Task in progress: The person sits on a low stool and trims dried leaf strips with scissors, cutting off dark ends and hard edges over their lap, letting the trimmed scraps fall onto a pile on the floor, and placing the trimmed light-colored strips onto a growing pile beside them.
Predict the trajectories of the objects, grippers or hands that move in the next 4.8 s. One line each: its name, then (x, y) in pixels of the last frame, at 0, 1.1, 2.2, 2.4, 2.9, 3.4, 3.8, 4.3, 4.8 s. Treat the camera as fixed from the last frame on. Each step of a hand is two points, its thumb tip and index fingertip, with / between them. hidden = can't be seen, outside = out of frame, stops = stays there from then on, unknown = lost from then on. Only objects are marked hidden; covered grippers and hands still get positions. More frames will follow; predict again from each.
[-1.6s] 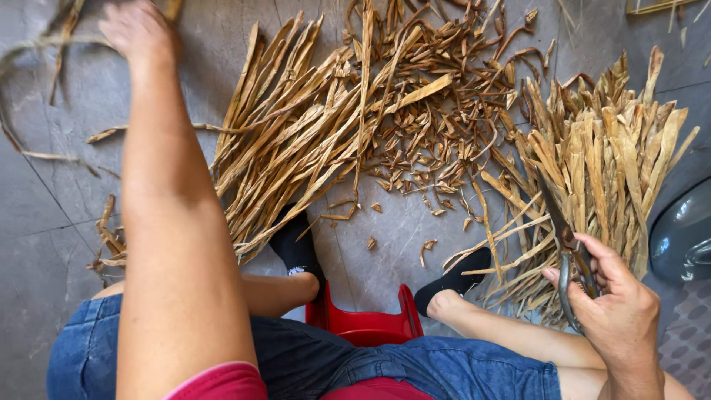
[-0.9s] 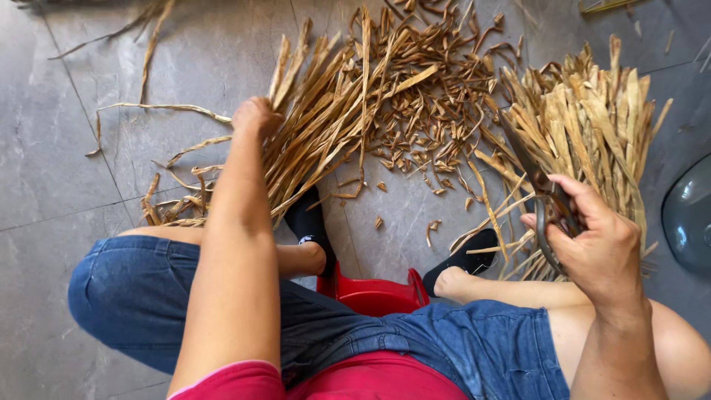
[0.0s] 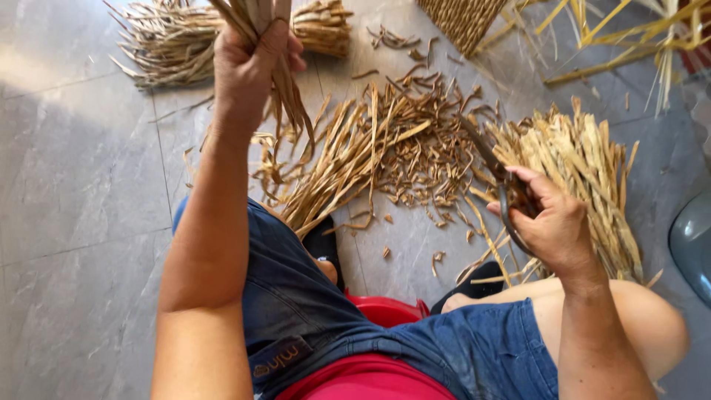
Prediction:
metal scissors: (501, 178) (603, 137) (551, 150) (531, 177) (522, 176) (528, 175) (547, 166) (554, 168) (583, 168)
handful of dried leaf strips: (270, 56) (449, 161) (410, 129) (407, 129) (403, 133) (405, 145) (409, 149) (417, 174) (416, 149)
left hand: (285, 28)/(290, 30) (463, 167)/(467, 176) (436, 125)/(438, 130) (428, 131)/(432, 135) (425, 137)/(427, 143) (430, 157)/(426, 164) (429, 167)/(423, 177) (435, 189)/(432, 193) (435, 153)/(439, 160)
right hand: (493, 205)/(511, 168) (542, 149)/(564, 132) (516, 165)/(533, 142) (497, 185)/(515, 150) (492, 198)/(508, 169) (505, 200)/(513, 168) (522, 190)/(525, 167) (524, 195)/(535, 167) (535, 181)/(553, 164)

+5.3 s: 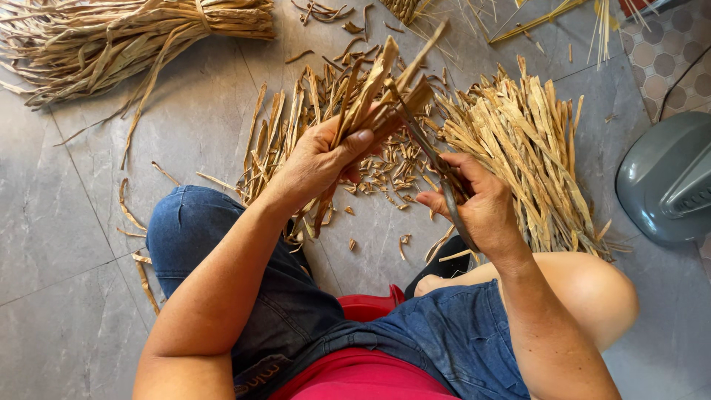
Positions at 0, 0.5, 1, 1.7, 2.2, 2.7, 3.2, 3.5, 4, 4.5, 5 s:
metal scissors: (441, 169) (432, 175) (431, 180) (515, 140) (473, 153) (451, 165) (442, 171) (437, 171) (451, 167) (495, 178) (444, 181)
handful of dried leaf strips: (353, 131) (353, 124) (357, 127) (210, 86) (270, 88) (351, 121) (349, 124) (345, 124) (344, 127) (365, 163) (359, 135)
left hand: (368, 132)/(382, 114) (363, 129)/(377, 107) (371, 134)/(383, 114) (189, 41)/(199, 46) (303, 95)/(307, 89) (378, 130)/(380, 132) (373, 136)/(378, 138) (367, 138)/(374, 136) (365, 140)/(373, 140) (387, 181)/(394, 176) (370, 144)/(361, 129)
right hand: (419, 202)/(438, 161) (413, 204)/(430, 167) (409, 203)/(418, 172) (486, 157)/(490, 142) (452, 175)/(459, 152) (424, 194)/(436, 167) (420, 199)/(431, 170) (420, 199)/(427, 172) (433, 189)/(439, 168) (456, 183)/(470, 149) (426, 212)/(442, 171)

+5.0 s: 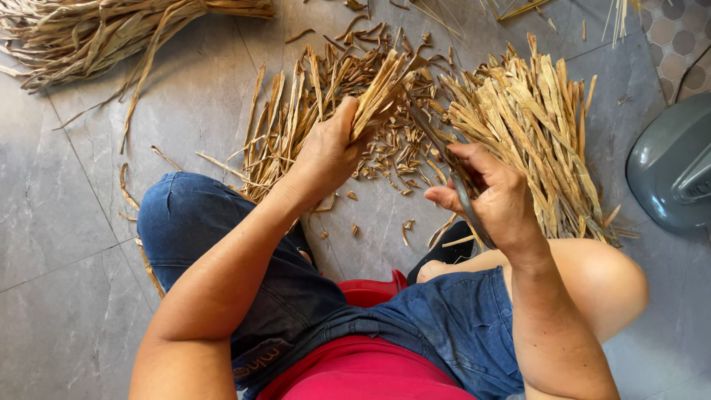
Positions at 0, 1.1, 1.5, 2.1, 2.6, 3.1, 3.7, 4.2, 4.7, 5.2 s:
metal scissors: (450, 164) (455, 159) (452, 164) (499, 135) (443, 167) (491, 161) (455, 141) (664, 163) (593, 149) (442, 190)
handful of dried leaf strips: (361, 117) (349, 110) (345, 114) (367, 143) (380, 153) (369, 152) (410, 160) (477, 107) (466, 147) (307, 88)
left hand: (373, 126)/(364, 110) (372, 122)/(372, 99) (366, 123)/(371, 116) (392, 174)/(393, 157) (401, 180)/(398, 164) (402, 173)/(392, 174) (409, 177)/(406, 157) (281, 124)/(265, 93) (393, 130)/(449, 139) outside
right hand: (430, 197)/(448, 154) (432, 184)/(450, 149) (429, 190)/(444, 156) (459, 153)/(479, 122) (427, 189)/(447, 143) (454, 164)/(467, 131) (413, 140)/(431, 117) (703, 135)/(693, 151) (504, 144)/(547, 125) (423, 214)/(427, 191)

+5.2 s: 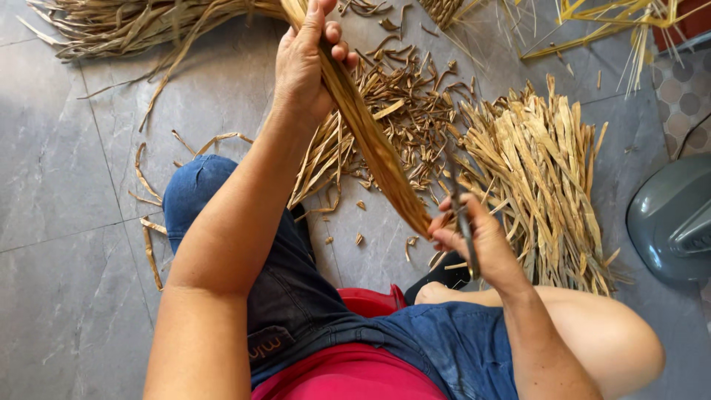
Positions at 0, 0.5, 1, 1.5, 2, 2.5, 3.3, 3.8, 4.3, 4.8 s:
metal scissors: (459, 211) (472, 220) (469, 189) (461, 191) (457, 200) (484, 193) (476, 196) (479, 196) (476, 199) (493, 194)
handful of dried leaf strips: (344, 94) (341, 128) (368, 125) (375, 140) (382, 144) (379, 145) (382, 156) (380, 163) (381, 176) (380, 174)
left hand: (316, 5)/(335, 2) (347, 55)/(371, 64) (391, 135)/(408, 133) (400, 158)/(414, 138) (404, 163)/(420, 140) (395, 163)/(408, 139) (396, 175)/(416, 147) (388, 184)/(407, 162) (383, 192)/(390, 178) (379, 190)/(389, 177)
right hand: (437, 232)/(443, 210) (457, 232)/(458, 201) (442, 220)/(471, 173) (433, 220)/(461, 175) (430, 232)/(450, 191) (462, 222)/(467, 196) (458, 227)/(463, 201) (468, 225)/(464, 196) (456, 223)/(464, 199) (476, 218)/(475, 194)

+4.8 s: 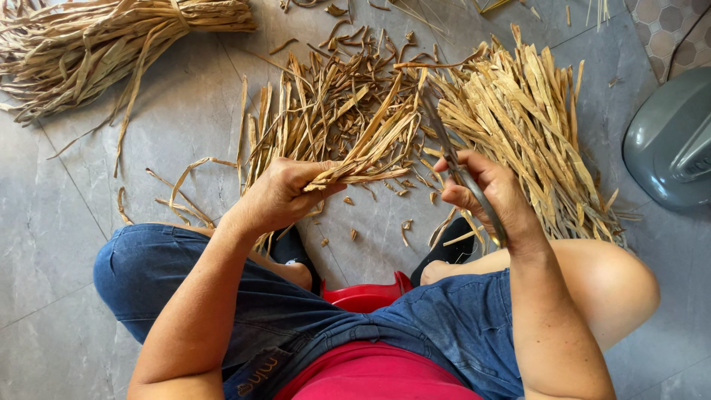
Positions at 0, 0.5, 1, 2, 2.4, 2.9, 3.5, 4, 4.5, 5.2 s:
metal scissors: (455, 167) (461, 155) (436, 176) (451, 192) (430, 197) (419, 194) (411, 195) (412, 180) (459, 151) (399, 169)
handful of dried leaf strips: (339, 172) (330, 178) (246, 154) (278, 158) (304, 166) (314, 182) (292, 168) (295, 163) (268, 157) (233, 160)
left hand: (341, 189)/(348, 174) (332, 201)/(348, 185) (264, 162)/(280, 134) (296, 180)/(309, 159) (315, 191)/(331, 169) (323, 210)/(345, 188) (305, 200)/(324, 180) (311, 190)/(323, 184) (287, 175)/(307, 152) (242, 166)/(260, 142)
right hand: (442, 195)/(440, 170) (455, 177)/(445, 166) (446, 206)/(411, 185) (467, 220)/(434, 204) (461, 218)/(413, 218) (446, 213)/(399, 209) (436, 224)/(395, 214) (424, 201)/(397, 199) (482, 164)/(432, 163) (420, 175)/(375, 177)

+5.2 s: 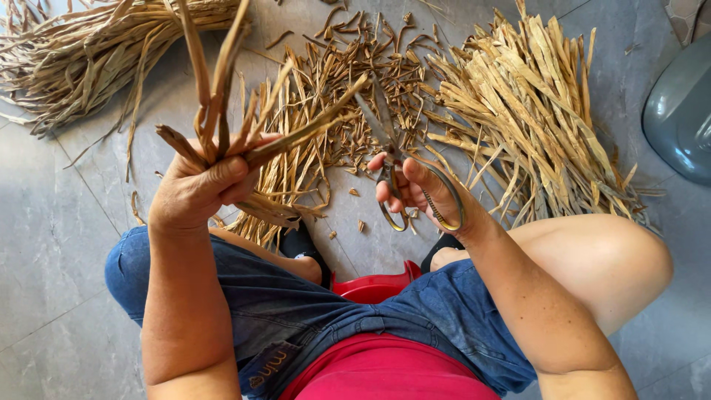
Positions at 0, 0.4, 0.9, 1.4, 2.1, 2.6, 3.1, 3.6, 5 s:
metal scissors: (396, 156) (420, 129) (379, 163) (430, 126) (413, 127) (626, 169) outside outside (630, 163)
handful of dried leaf strips: (228, 158) (215, 148) (240, 140) (262, 127) (380, 113) (601, 153) (537, 98) (615, 161) (519, 110)
left hand: (237, 163)/(253, 137) (228, 151)/(249, 123) (260, 141)/(275, 112) (286, 111)/(304, 97) (405, 114)/(406, 103) (499, 189)/(505, 155) (554, 87)/(546, 87) (584, 188)/(621, 182) (273, 139)/(273, 139)
right hand: (416, 161)/(373, 165) (438, 134)/(403, 150) (408, 171)/(359, 178) (423, 148)/(407, 143) (380, 157)/(405, 124) (606, 139)/(630, 129) outside outside (673, 130)/(649, 143)

